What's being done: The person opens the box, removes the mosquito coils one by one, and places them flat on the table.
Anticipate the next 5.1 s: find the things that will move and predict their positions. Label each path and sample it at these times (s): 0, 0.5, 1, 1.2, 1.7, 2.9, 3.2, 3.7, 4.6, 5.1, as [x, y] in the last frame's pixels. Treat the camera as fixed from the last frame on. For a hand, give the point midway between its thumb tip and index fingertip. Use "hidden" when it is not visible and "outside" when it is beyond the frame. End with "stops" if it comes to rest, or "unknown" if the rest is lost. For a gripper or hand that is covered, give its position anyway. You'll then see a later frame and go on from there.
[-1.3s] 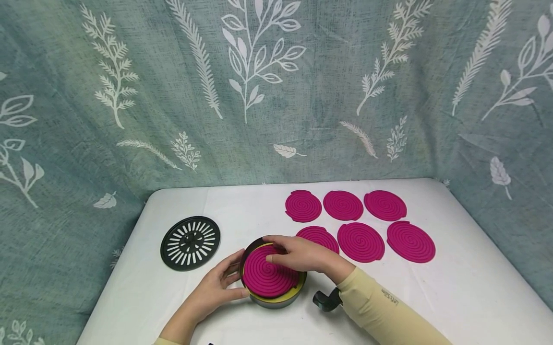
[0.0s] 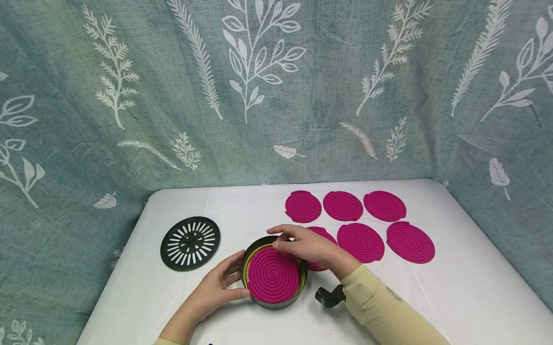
magenta spiral mosquito coil: [273, 274] [276, 274] [277, 273] [277, 272] [276, 267] [293, 259] [305, 260] [320, 267] [340, 278] [341, 286]
right hand: [277, 237] [286, 242] [291, 248] [292, 246] [293, 242] [316, 239] [328, 241] [344, 248] [362, 259] [361, 266]

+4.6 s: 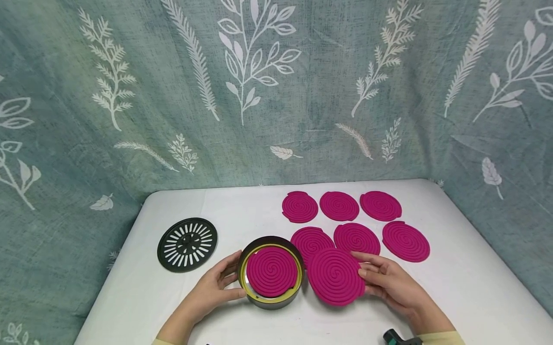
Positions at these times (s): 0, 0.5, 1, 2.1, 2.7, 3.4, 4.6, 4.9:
magenta spiral mosquito coil: [336, 277] [337, 285] [333, 305] [332, 308] stops
right hand: [358, 259] [358, 265] [351, 279] [349, 282] [356, 279] [359, 278] [352, 263] [337, 247]

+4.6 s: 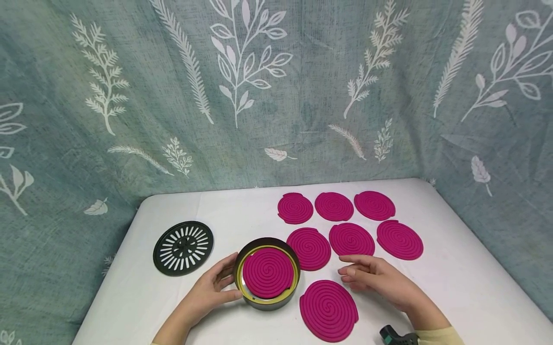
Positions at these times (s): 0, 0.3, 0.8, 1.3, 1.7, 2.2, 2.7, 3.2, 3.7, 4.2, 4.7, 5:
right hand: [347, 262] [332, 246] [295, 239] [271, 241] [266, 244] [265, 243] [266, 242] [272, 236] [276, 234] [278, 240] [281, 248] [280, 252]

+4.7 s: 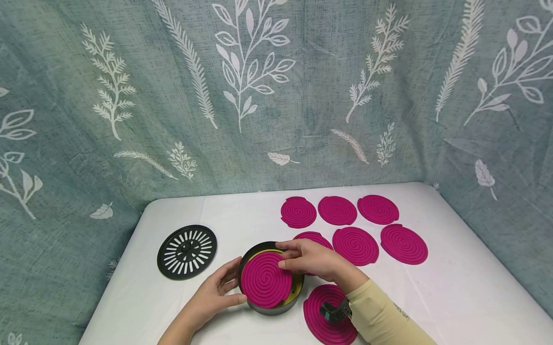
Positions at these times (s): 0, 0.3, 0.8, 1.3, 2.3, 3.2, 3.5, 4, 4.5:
magenta spiral mosquito coil: [266, 280] [268, 280] [267, 280] [268, 276] [283, 266] [323, 261] [337, 265] [353, 268] [365, 276]
right hand: [284, 252] [284, 256] [284, 257] [287, 253] [305, 245] [346, 245] [359, 248] [375, 254] [386, 263]

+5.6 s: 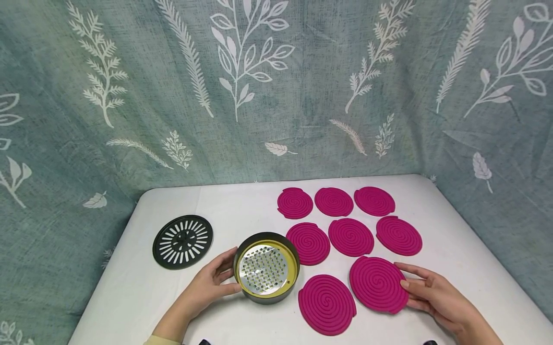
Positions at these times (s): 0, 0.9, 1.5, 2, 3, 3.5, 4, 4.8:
right hand: [401, 269] [399, 272] [397, 273] [402, 274] [407, 265] [411, 264] [415, 265] unknown

